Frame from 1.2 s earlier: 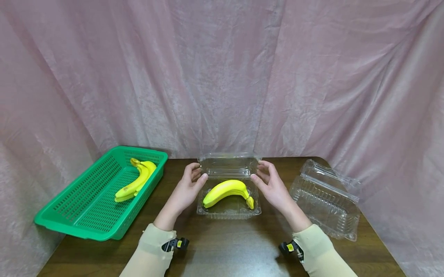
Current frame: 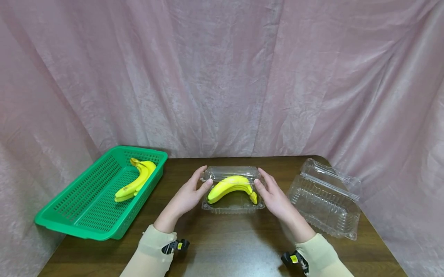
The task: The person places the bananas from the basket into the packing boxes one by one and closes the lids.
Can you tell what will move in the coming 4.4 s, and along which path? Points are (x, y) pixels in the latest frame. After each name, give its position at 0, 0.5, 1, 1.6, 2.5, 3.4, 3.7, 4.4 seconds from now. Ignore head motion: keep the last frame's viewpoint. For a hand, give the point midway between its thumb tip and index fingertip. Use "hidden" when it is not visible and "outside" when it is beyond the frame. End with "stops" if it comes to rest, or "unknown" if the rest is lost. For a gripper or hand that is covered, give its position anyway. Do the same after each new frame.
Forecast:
left hand: (208, 173) (211, 178) (212, 183) (214, 186) (204, 180) (206, 196) stops

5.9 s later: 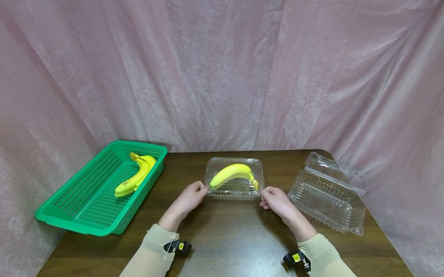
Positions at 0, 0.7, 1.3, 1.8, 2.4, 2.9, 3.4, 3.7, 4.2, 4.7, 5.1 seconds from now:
left hand: (203, 192) (202, 194) (201, 192) (202, 193) (204, 192) (204, 192) (203, 190) (201, 187) (208, 173) (218, 179) (221, 182)
right hand: (260, 197) (259, 198) (259, 199) (259, 198) (254, 196) (255, 197) (255, 192) (259, 189) (258, 185) (248, 186) (245, 189)

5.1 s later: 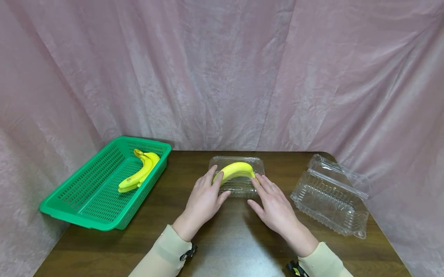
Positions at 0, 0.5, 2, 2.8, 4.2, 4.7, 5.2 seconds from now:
clear plastic clamshell box with banana: (236, 176) (236, 177) (222, 171) (214, 168) (205, 163) stops
left hand: (224, 181) (226, 184) (215, 179) (206, 175) (199, 170) stops
right hand: (248, 189) (248, 189) (233, 182) (224, 178) (216, 173) stops

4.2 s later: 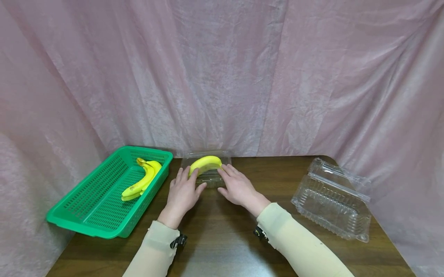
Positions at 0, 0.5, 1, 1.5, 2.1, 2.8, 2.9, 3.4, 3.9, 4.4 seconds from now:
left hand: (200, 176) (199, 176) (200, 175) (205, 176) (212, 177) (226, 180) (228, 181) (241, 183) (256, 188) (269, 193)
right hand: (217, 179) (216, 179) (218, 179) (224, 184) (234, 191) (257, 192) (260, 192) (271, 195) (281, 198) (293, 203)

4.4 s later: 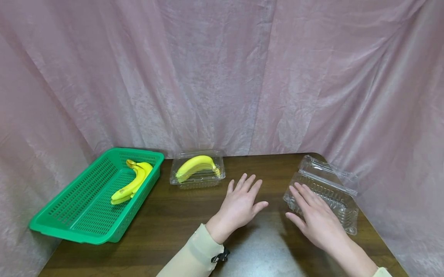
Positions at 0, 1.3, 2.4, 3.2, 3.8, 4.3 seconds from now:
empty clear plastic clamshell box: (323, 194) (323, 194) (322, 194) (320, 194) (311, 191) (302, 189)
left hand: (262, 191) (286, 200) (289, 210) (290, 212) (282, 212) (274, 213)
right hand: (285, 200) (309, 209) (313, 221) (309, 222) (302, 221) (295, 220)

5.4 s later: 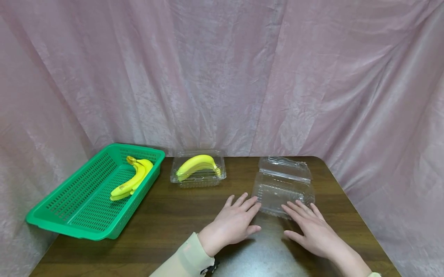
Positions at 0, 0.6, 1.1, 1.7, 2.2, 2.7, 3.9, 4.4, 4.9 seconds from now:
empty clear plastic clamshell box: (284, 189) (278, 188) (274, 188) (275, 189) (270, 189) (262, 186) (258, 186) stops
left hand: (258, 215) (254, 215) (251, 215) (253, 218) (250, 220) (245, 219) (237, 215) stops
right hand: (280, 218) (275, 217) (271, 218) (275, 221) (271, 220) (264, 215) (276, 194) stops

